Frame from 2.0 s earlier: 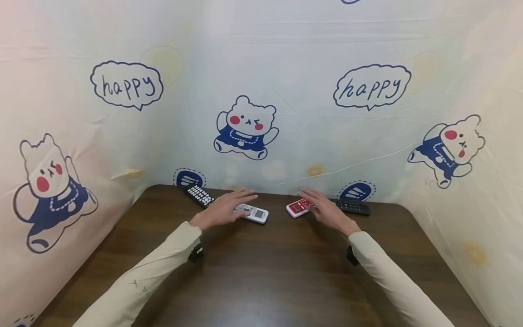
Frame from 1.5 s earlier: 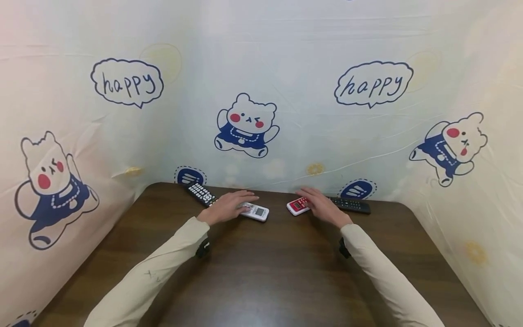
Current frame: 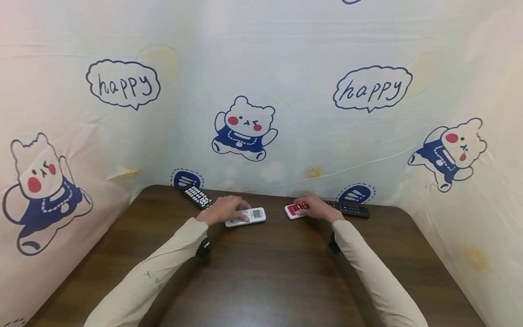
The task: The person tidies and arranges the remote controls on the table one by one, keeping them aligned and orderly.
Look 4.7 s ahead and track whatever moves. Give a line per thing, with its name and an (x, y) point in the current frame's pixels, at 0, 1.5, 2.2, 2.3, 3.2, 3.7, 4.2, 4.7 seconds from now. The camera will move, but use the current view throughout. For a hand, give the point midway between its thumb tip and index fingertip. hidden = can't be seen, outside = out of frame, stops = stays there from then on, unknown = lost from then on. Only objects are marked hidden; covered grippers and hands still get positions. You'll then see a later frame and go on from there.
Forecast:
red and white remote control: (302, 210) (302, 215) (302, 216) (303, 216) (303, 226) (300, 238) stops
right hand: (288, 208) (294, 204) (298, 204) (299, 205) (301, 217) (299, 227) (299, 232) (300, 233)

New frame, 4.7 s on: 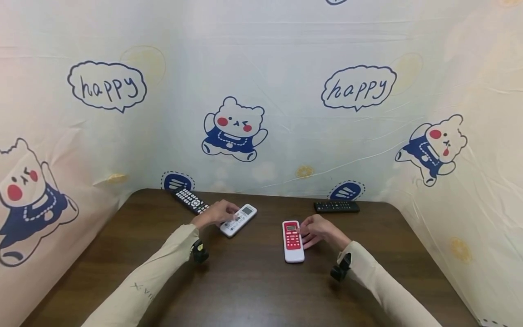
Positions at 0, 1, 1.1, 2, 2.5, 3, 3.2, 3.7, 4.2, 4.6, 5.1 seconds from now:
right hand: (292, 231) (297, 228) (298, 226) (311, 210) (315, 205) (316, 201) (319, 199) (319, 201) (322, 205) stops

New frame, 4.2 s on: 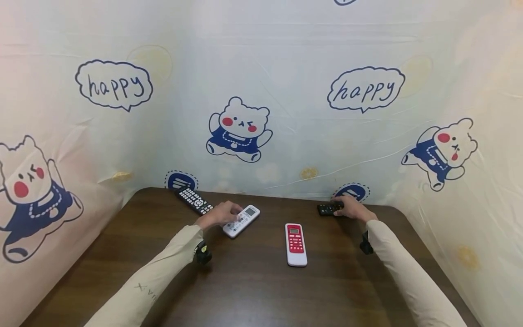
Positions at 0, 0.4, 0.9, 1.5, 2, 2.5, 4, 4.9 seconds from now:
slim black remote control: (339, 208) (340, 209) (340, 212) (339, 217) (334, 217) (328, 218) (321, 226) (316, 237)
right hand: (326, 208) (328, 209) (328, 208) (328, 210) (325, 208) (321, 206) (317, 217) (313, 228)

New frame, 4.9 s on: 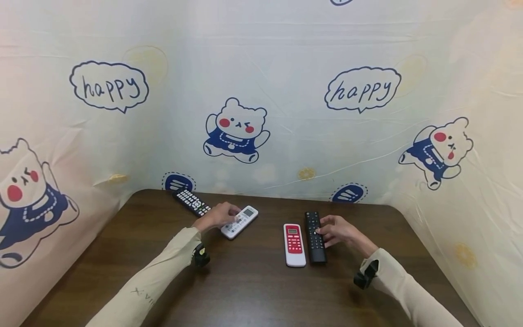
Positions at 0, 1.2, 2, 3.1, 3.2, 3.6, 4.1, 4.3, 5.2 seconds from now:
white remote control: (239, 223) (240, 223) (239, 222) (239, 222) (239, 222) (240, 225) (241, 225) (242, 226) (250, 229)
left hand: (231, 217) (231, 217) (231, 217) (230, 216) (230, 218) (231, 221) (231, 222) (233, 221) (239, 224)

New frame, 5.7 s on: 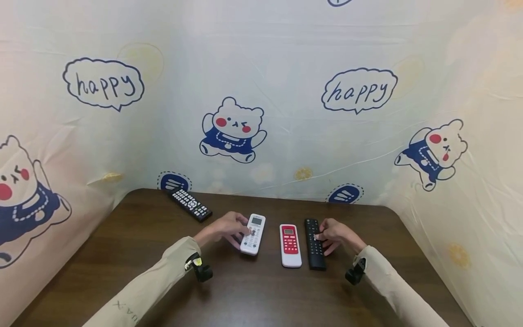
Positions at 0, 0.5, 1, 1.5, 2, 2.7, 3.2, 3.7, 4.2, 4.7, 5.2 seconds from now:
white remote control: (253, 233) (259, 239) stops
left hand: (241, 229) (248, 235) (250, 237) (250, 239) (248, 234) (239, 220) (232, 213) (220, 207) (203, 205) (193, 204) (190, 199)

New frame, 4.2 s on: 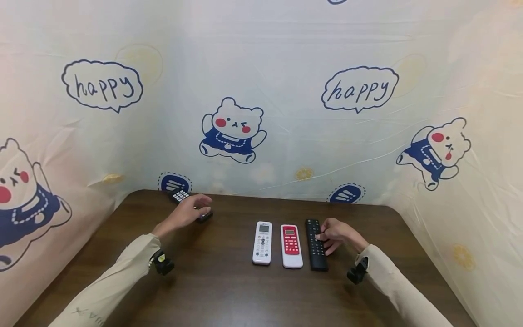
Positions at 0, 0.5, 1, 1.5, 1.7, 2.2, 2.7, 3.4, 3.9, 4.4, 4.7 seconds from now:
black remote with white buttons: (185, 200) (185, 200) (185, 200) (185, 200) (185, 200) (190, 207) (184, 215) (183, 221) (190, 214) (197, 215) (203, 215)
left hand: (203, 206) (194, 205) (190, 200) (188, 207) (187, 209) (187, 211) (184, 216) (188, 214) (193, 201) (196, 198) (199, 198)

